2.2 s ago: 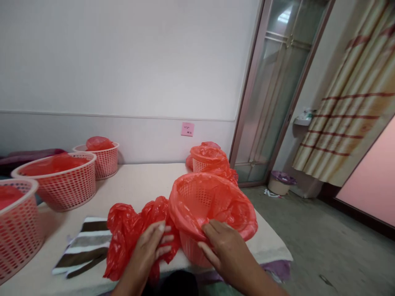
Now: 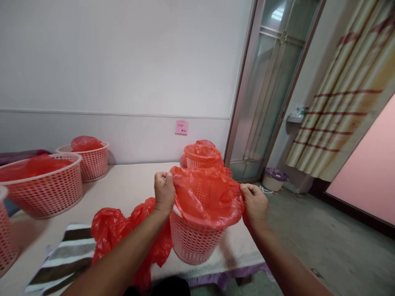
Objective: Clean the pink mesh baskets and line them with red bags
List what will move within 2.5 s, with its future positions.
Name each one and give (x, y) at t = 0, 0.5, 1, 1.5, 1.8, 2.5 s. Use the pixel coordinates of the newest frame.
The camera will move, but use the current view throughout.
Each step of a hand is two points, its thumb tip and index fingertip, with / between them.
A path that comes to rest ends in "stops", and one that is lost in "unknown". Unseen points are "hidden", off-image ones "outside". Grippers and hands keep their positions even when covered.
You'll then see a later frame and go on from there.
red plastic liner bag: (207, 197) (199, 200) (203, 200) (206, 210) (208, 217) (149, 232)
left hand: (170, 173)/(169, 176) (164, 172)/(163, 177) (182, 168)/(179, 170) (213, 177)/(218, 174) (185, 207)/(185, 218) (45, 283)/(45, 289)
right hand: (242, 185)/(241, 189) (234, 190)/(234, 193) (226, 194)/(228, 196) (217, 186)/(215, 177) (226, 176)/(230, 162) (210, 189)/(214, 190)

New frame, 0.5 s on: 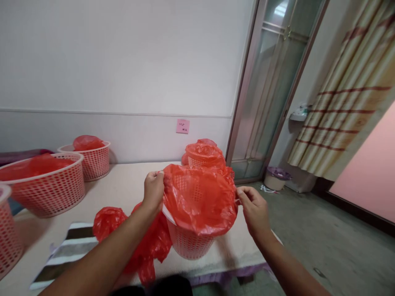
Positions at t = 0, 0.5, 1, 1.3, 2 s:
red plastic liner bag: (201, 200) (205, 200) (208, 210) (211, 217) (151, 232)
left hand: (166, 172)/(164, 176) (183, 167)/(181, 169) (215, 176)/(221, 173) (187, 207)/(188, 218) (48, 283)/(47, 288)
right hand: (237, 189)/(236, 192) (228, 194)/(230, 196) (219, 185)/(217, 176) (228, 175)/(233, 161) (213, 188)/(216, 189)

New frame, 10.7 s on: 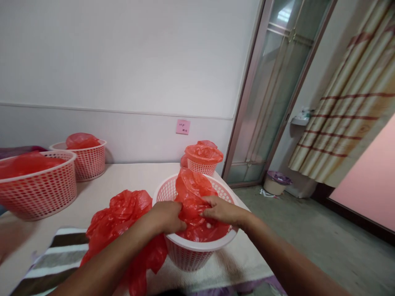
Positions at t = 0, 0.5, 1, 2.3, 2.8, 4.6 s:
pink mesh basket: (193, 230) (193, 230) (193, 230) (180, 224) (183, 227) (120, 162)
stuffed red plastic bag: (197, 210) (197, 213) (198, 210) (182, 218) (181, 216) (117, 149)
left hand: (184, 226)/(180, 216) (174, 224)/(179, 224) (171, 219)/(174, 226) unknown
right hand: (202, 215)/(202, 213) (209, 216)/(205, 209) (219, 184)/(215, 184) (218, 239)/(215, 233) (219, 248)/(219, 249) (128, 160)/(132, 156)

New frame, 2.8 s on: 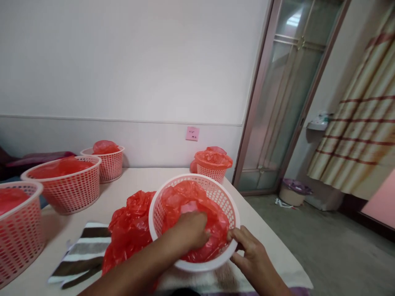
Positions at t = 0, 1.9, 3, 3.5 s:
pink mesh basket: (194, 224) (137, 166) (141, 163) (141, 163)
stuffed red plastic bag: (193, 215) (134, 155) (138, 152) (138, 152)
pink mesh basket with red liner: (212, 166) (212, 166) (212, 169) (211, 182)
right hand: (227, 246)/(228, 247) (143, 164)/(146, 160) (211, 169)/(211, 165) (216, 181)/(216, 181)

